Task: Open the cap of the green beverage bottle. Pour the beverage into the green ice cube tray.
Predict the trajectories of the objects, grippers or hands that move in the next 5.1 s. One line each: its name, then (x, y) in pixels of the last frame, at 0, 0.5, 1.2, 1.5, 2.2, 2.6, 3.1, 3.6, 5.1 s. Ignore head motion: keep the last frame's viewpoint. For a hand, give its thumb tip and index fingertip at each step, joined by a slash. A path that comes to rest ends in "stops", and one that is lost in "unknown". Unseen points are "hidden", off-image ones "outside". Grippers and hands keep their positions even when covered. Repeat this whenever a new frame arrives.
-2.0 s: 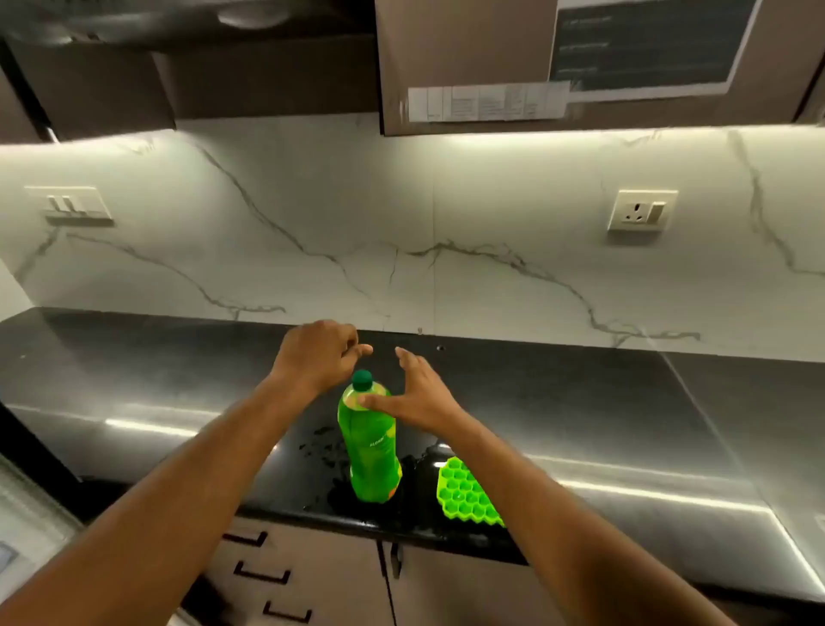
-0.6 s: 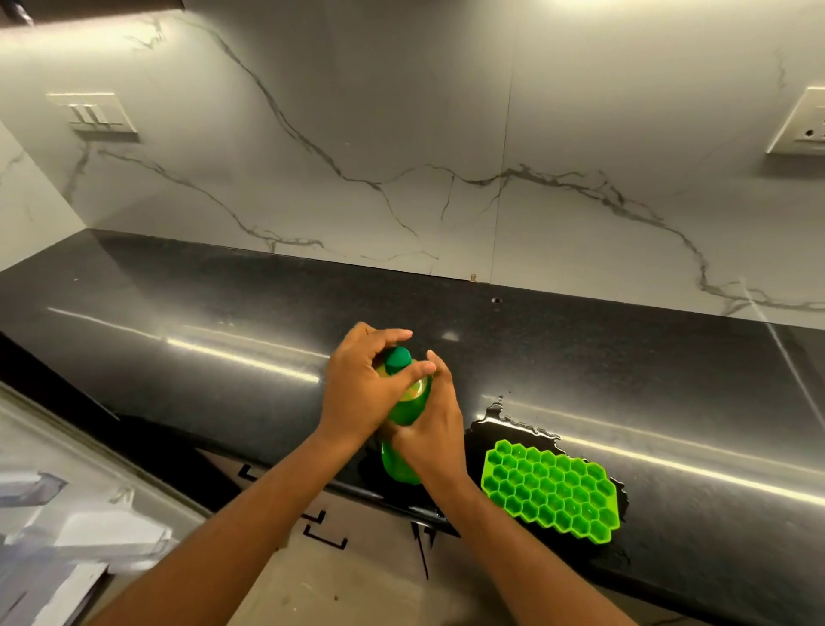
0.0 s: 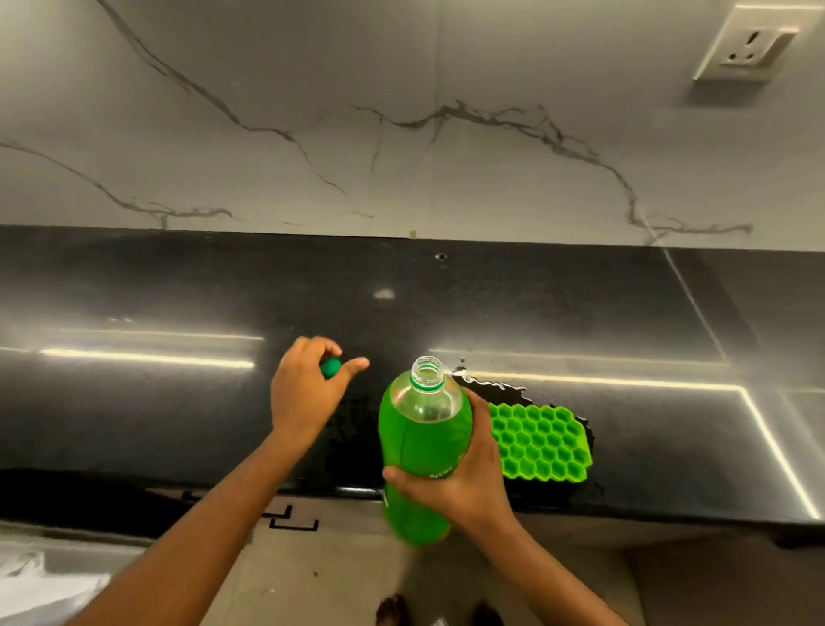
green beverage bottle: (423, 452) (604, 588) outside outside outside outside outside outside (584, 606)
green bottle cap: (331, 367) (340, 386) (350, 410) stops
left hand: (362, 358)/(336, 358) (400, 414)/(390, 393) (457, 439)/(455, 430) stops
right hand: (387, 471)/(444, 389) (560, 571)/(610, 490) (571, 566)/(621, 514) (569, 559)/(616, 514) (566, 557)/(612, 520) (563, 551)/(607, 524) (549, 555)/(592, 518) (525, 556)/(566, 508) (521, 539)/(560, 494)

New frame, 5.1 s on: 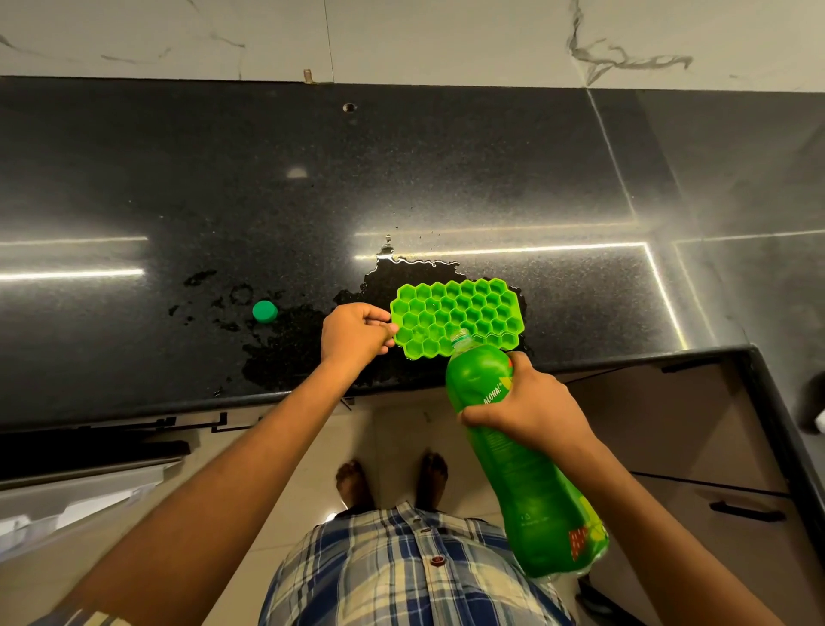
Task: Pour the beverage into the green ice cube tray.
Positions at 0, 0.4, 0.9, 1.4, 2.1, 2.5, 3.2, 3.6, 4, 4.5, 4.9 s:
green beverage bottle: (520, 459) (556, 459) (560, 442) (529, 442) (487, 436) (496, 430) (551, 424) (563, 411) (548, 406) (516, 408) (494, 409)
right hand: (462, 416)/(499, 366) (498, 409)/(535, 369) (502, 392)/(541, 352) (467, 398)/(504, 352) (421, 396)/(463, 342) (432, 388)/(475, 337) (493, 371)/(533, 339) (503, 358)/(543, 329) (486, 356)/(525, 324) (451, 362)/(493, 322) (425, 366)/(472, 319)

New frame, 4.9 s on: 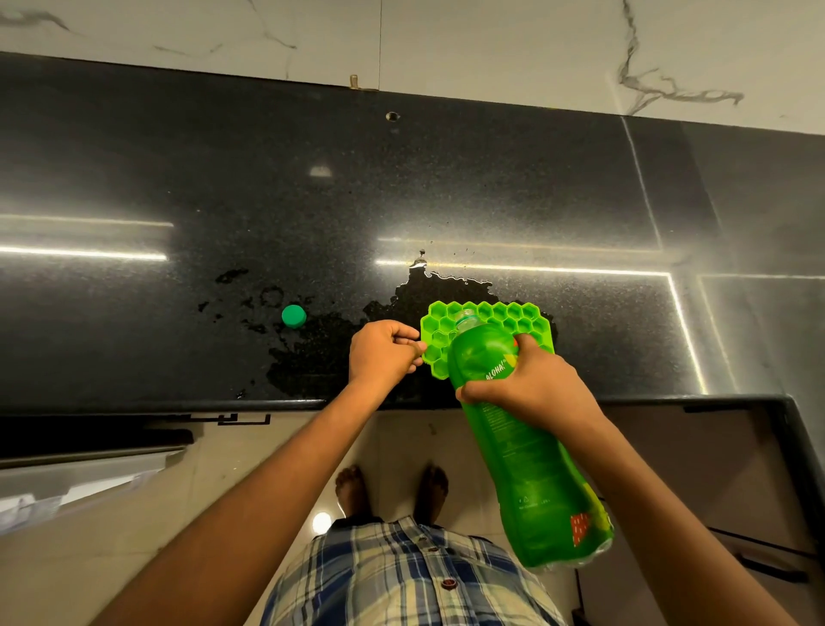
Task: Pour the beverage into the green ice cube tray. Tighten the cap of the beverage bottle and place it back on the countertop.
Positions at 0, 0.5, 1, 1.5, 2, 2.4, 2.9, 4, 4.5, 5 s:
green beverage bottle: (526, 443) (531, 458) (577, 477) (555, 463) (495, 446) (491, 433) (484, 432) (474, 436) stops
green bottle cap: (294, 315) (294, 315) (294, 315) (352, 310) (445, 303) (499, 328) (485, 319) (472, 314) (455, 312) (457, 316)
left hand: (421, 346)/(418, 338) (421, 346)/(418, 338) (421, 346)/(417, 339) (346, 319)/(334, 290) (449, 315)/(458, 286) (516, 338)/(532, 299) (492, 344)/(510, 286) (506, 355)/(471, 295) (511, 351)/(477, 293) (480, 357)/(474, 298)
right hand: (459, 391)/(505, 344) (462, 406)/(507, 358) (514, 418)/(553, 381) (506, 427)/(560, 356) (460, 459)/(528, 362) (457, 461)/(538, 341) (452, 464)/(528, 332) (440, 470)/(515, 329) (435, 471)/(506, 328) (430, 475)/(502, 330)

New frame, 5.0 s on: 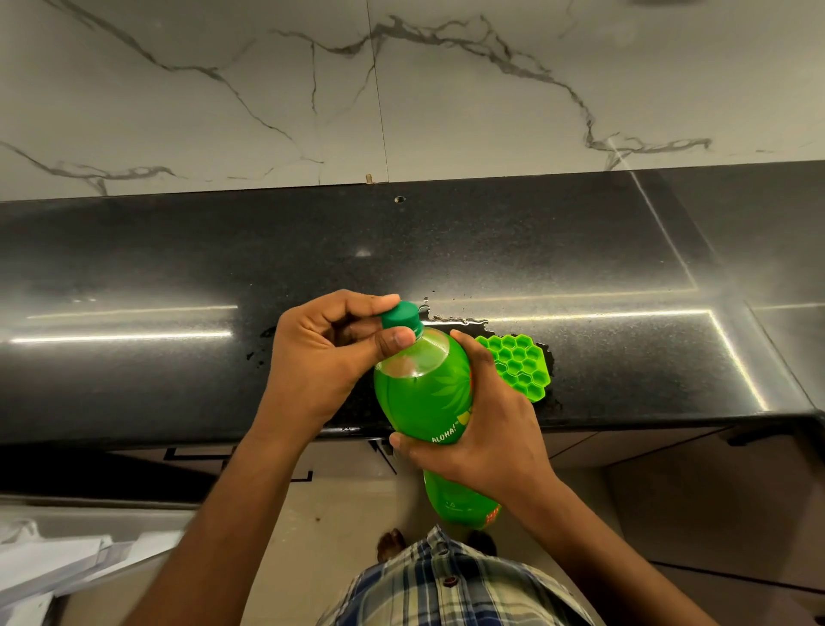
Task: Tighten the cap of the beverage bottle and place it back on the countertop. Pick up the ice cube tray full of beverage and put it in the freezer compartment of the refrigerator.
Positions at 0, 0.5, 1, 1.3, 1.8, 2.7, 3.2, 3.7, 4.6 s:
green beverage bottle: (437, 425) (433, 421) (432, 415) (434, 411) (411, 383) (345, 324) (336, 329) stops
green bottle cap: (401, 318) (399, 316) (399, 312) (400, 299) (366, 279) (320, 260) (310, 260) stops
green honeycomb ice cube tray: (516, 363) (516, 363) (516, 363) (516, 363) (516, 363) (516, 363) (516, 363) (485, 369) (485, 368)
left hand: (408, 338)/(401, 298) (406, 331)/(395, 310) (380, 300)/(364, 266) (422, 314)/(386, 263) (408, 264)/(399, 244) (338, 258)/(347, 230) (409, 361)/(411, 374) (425, 365)/(426, 389) (417, 373)/(424, 385)
right hand: (392, 443)/(447, 331) (387, 439)/(443, 329) (386, 436)/(441, 325) (381, 426)/(442, 317) (359, 403)/(421, 292) (309, 346)/(347, 267) (444, 352)/(456, 335) (541, 360)/(541, 378) (538, 356)/(542, 369)

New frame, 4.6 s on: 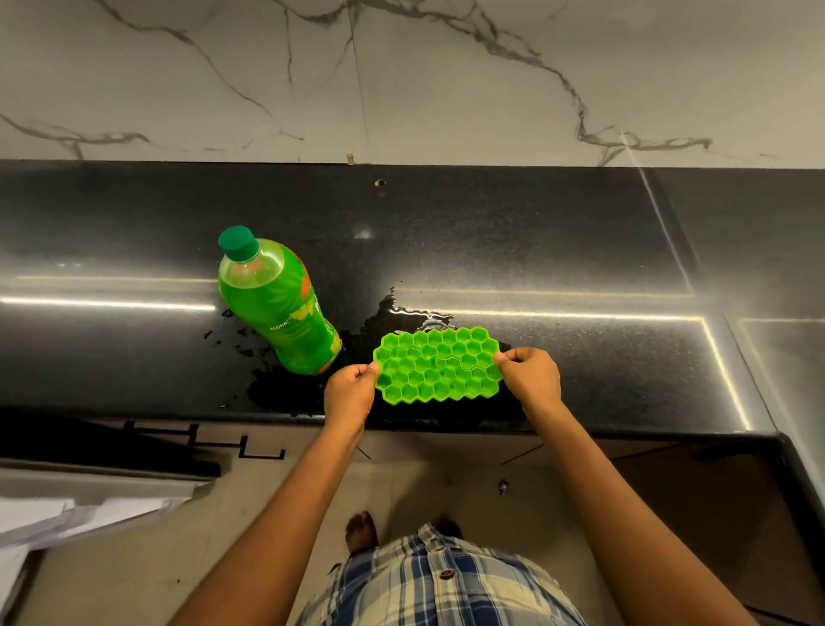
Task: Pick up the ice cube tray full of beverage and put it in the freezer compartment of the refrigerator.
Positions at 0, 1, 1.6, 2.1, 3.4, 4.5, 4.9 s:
green honeycomb ice cube tray: (437, 365) (231, 466) outside outside outside outside outside
left hand: (374, 364)/(380, 377) (195, 478)/(203, 495) outside outside outside outside outside
right hand: (497, 356)/(498, 371) (334, 399)/(343, 418) (39, 531)/(37, 555) outside outside outside outside

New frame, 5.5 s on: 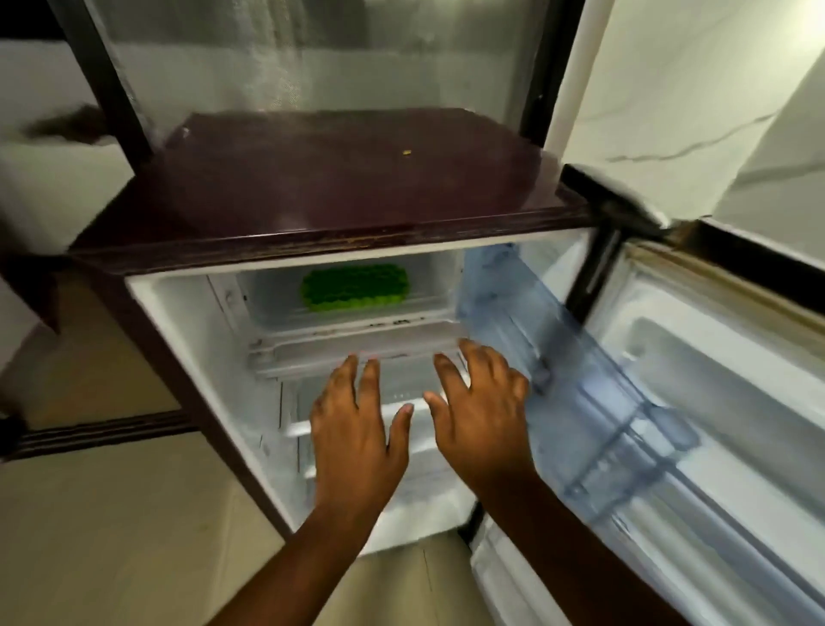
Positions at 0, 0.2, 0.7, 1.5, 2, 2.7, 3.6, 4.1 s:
translucent blue freezer door: (574, 374) (574, 374) (510, 432) (357, 289) (352, 299) (352, 299) hidden hidden
maroon refrigerator door with white shelves: (709, 439) (709, 439) (709, 439) (709, 439) (709, 439) hidden (438, 547) (401, 445)
left hand: (414, 405)/(379, 363) (506, 411)/(472, 354) (494, 494)/(478, 412) (241, 320)/(244, 262) (342, 373)/(291, 315) outside (398, 378)/(339, 272) (383, 310)/(327, 219)
right hand: (440, 398)/(453, 363) (515, 418)/(525, 371) (474, 480)/(505, 424) (249, 308)/(231, 310) (351, 375)/(351, 339) outside (369, 364)/(382, 254) (371, 309)/(381, 218)

